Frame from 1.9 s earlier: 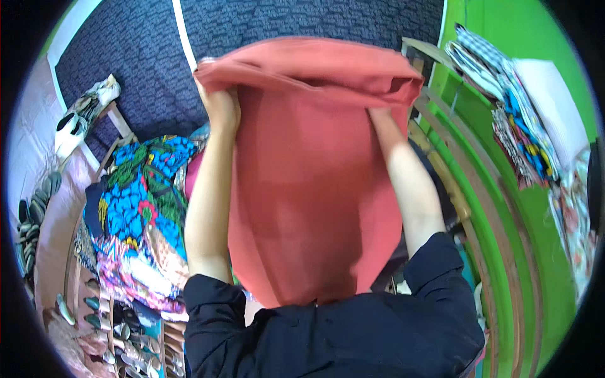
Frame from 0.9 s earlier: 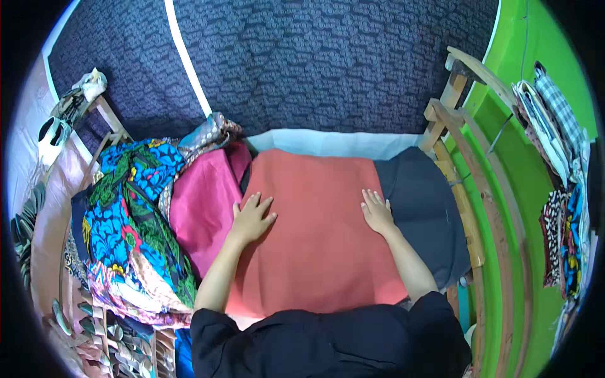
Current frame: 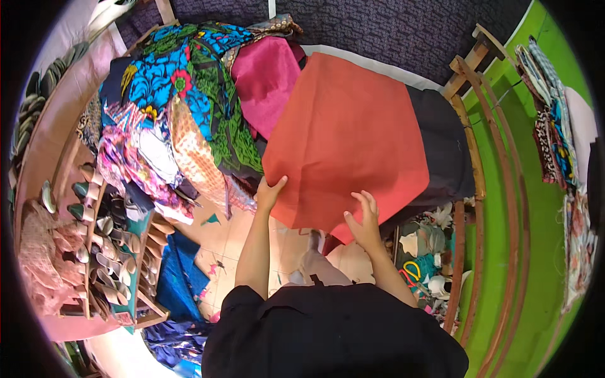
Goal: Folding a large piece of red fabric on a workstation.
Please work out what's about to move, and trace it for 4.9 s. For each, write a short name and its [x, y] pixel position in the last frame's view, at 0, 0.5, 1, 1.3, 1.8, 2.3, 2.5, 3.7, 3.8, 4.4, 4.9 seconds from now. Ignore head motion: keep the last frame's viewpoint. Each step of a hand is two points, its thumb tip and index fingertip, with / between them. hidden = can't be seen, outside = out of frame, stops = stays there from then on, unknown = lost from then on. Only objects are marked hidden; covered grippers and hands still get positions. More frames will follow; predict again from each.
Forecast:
large red fabric: [345, 146] [348, 163] [368, 174] [351, 165] [354, 160] [348, 160] [359, 160] [346, 172] [347, 181] [345, 188] [352, 157]
left hand: [283, 177]/[273, 175] [364, 213]/[369, 208] [307, 190]/[305, 191] [302, 201]/[302, 198] [284, 196]/[290, 190] [273, 203]/[275, 195] [250, 181]/[256, 181] [263, 214]/[265, 209] [263, 213]/[264, 209] [270, 223]/[269, 217] [280, 192]/[279, 187]
right hand: [350, 213]/[357, 194] [359, 222]/[358, 212] [458, 227]/[456, 209] [316, 251]/[318, 224] [360, 211]/[396, 208] [406, 206]/[405, 212] [449, 219]/[441, 220] [399, 241]/[400, 234] [404, 244]/[405, 235] [397, 254]/[397, 246] [402, 205]/[412, 200]

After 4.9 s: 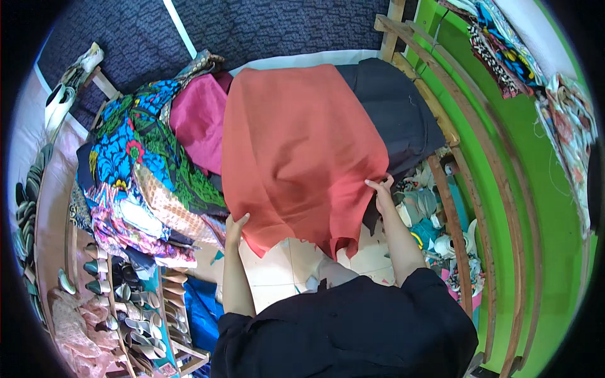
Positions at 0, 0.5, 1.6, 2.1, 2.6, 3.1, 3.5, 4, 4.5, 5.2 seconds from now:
large red fabric: [301, 156] [300, 153] [320, 269] outside [333, 296] [313, 166] [309, 103] [305, 134] [308, 142] [311, 148]
left hand: [249, 214]/[248, 209] [231, 211]/[234, 213] [204, 341]/[207, 331] outside/[145, 375] [98, 240]/[112, 228] [125, 97]/[137, 90] [168, 47]/[176, 49] [227, 86]/[217, 91] [301, 143]/[292, 128] [241, 202]/[215, 202]
right hand: [369, 180]/[379, 172] [373, 186]/[374, 179] [432, 295]/[438, 284] [513, 320]/[522, 315] [521, 200]/[524, 191] [480, 83]/[482, 76] [421, 31]/[425, 27] [355, 68]/[369, 61] [350, 127]/[354, 112] [376, 209]/[379, 204]

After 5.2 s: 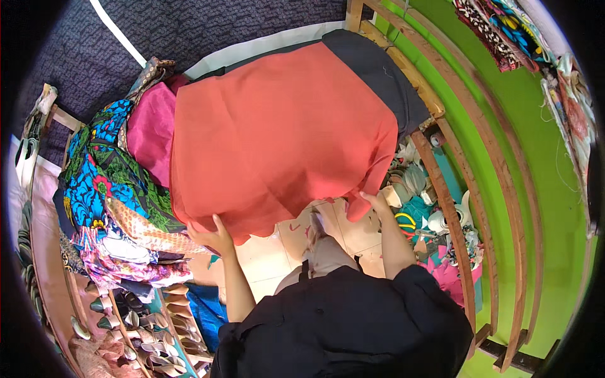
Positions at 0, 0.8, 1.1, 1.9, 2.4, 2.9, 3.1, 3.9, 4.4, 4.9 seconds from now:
large red fabric: [282, 140] [274, 149] [272, 139] [260, 143] [264, 144] [262, 159] [256, 162] [269, 136] [272, 130] [273, 128]
left hand: [216, 214]/[191, 220] [230, 107]/[230, 102] [152, 98]/[142, 92] [228, 221]/[192, 229] [232, 233]/[228, 230] [218, 256]/[213, 240] [217, 250]/[213, 232] [219, 240]/[205, 244] [239, 108]/[231, 88] [192, 103]/[183, 105]
right hand: [361, 193]/[363, 187] [400, 192]/[387, 168] [377, 181]/[369, 164] [315, 178]/[312, 152] [342, 191]/[325, 168] [320, 214]/[313, 200] [288, 228]/[274, 217] [360, 167]/[383, 149] [302, 107]/[306, 82] [313, 65]/[316, 62]

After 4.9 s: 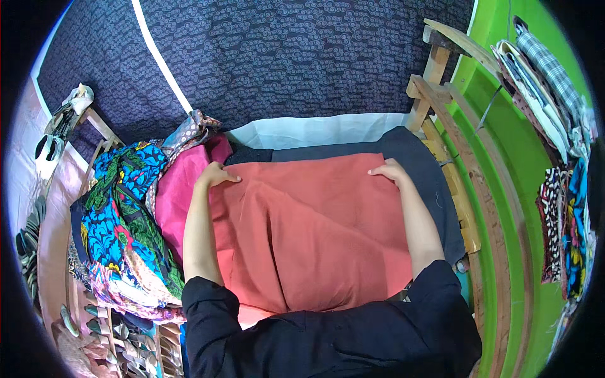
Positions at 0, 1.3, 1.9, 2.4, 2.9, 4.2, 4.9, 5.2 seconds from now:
large red fabric: [312, 232] [290, 263] [260, 306] [256, 361] [267, 323] [307, 184] [314, 270] [315, 272]
left hand: [235, 180]/[226, 173] [259, 238]/[254, 224] [200, 311]/[188, 291] [185, 328]/[168, 304] [126, 221]/[146, 203] [224, 41]/[241, 40] [269, 320]/[280, 314] [241, 273]/[251, 270]
right hand: [370, 172]/[373, 166] [305, 278]/[300, 261] [307, 333]/[333, 304] [295, 368]/[296, 337] [327, 343]/[324, 292] [349, 68]/[351, 49] [368, 303]/[385, 288] [330, 301]/[335, 272]

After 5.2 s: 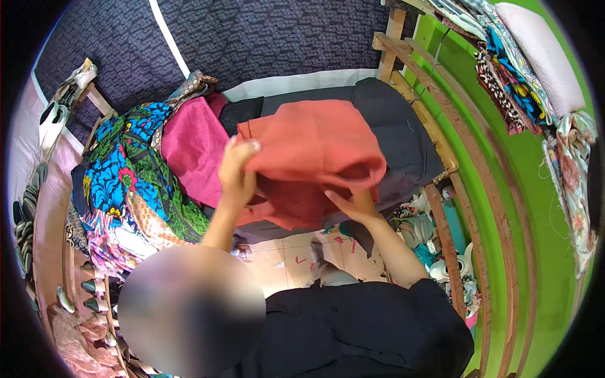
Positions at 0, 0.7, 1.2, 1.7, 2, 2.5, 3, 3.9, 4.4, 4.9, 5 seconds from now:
large red fabric: [310, 163] [294, 121] [280, 116] [289, 163] [296, 168] [295, 166] [297, 170] [306, 171] [345, 196] [474, 279] [500, 305]
left hand: [246, 162]/[256, 149] [245, 36]/[240, 39] [227, 40]/[230, 36] [266, 219]/[274, 214] [272, 203]/[268, 193] [304, 185]/[300, 163] [265, 149]/[224, 144] [274, 170]/[265, 153] [306, 187]/[309, 159] [463, 286]/[491, 235] [494, 322]/[524, 264]
right hand: [327, 205]/[328, 170] [302, 137]/[302, 136] [253, 196]/[243, 170] [330, 169]/[331, 140] [348, 195]/[350, 169] [315, 169]/[319, 145] [347, 145]/[371, 132] [335, 156]/[345, 144] [384, 220]/[409, 204] [487, 338]/[510, 334] [495, 371]/[511, 371]

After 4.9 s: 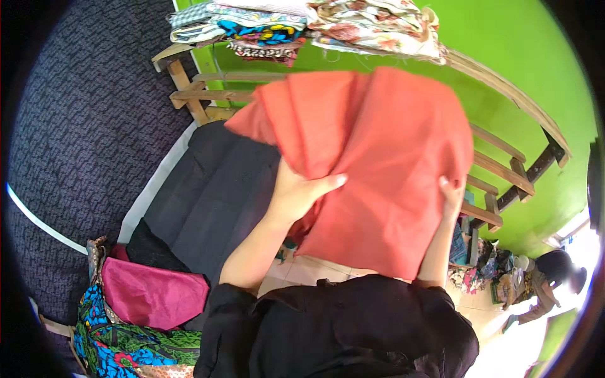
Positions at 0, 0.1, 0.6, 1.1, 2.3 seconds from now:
large red fabric: [373, 165] [416, 152] [469, 53] [380, 6] [408, 14]
left hand: [344, 179]/[326, 134] [401, 165]/[373, 115] outside outside outside
right hand: [438, 176]/[454, 153] [482, 178]/[496, 161] [530, 27]/[515, 22] outside outside

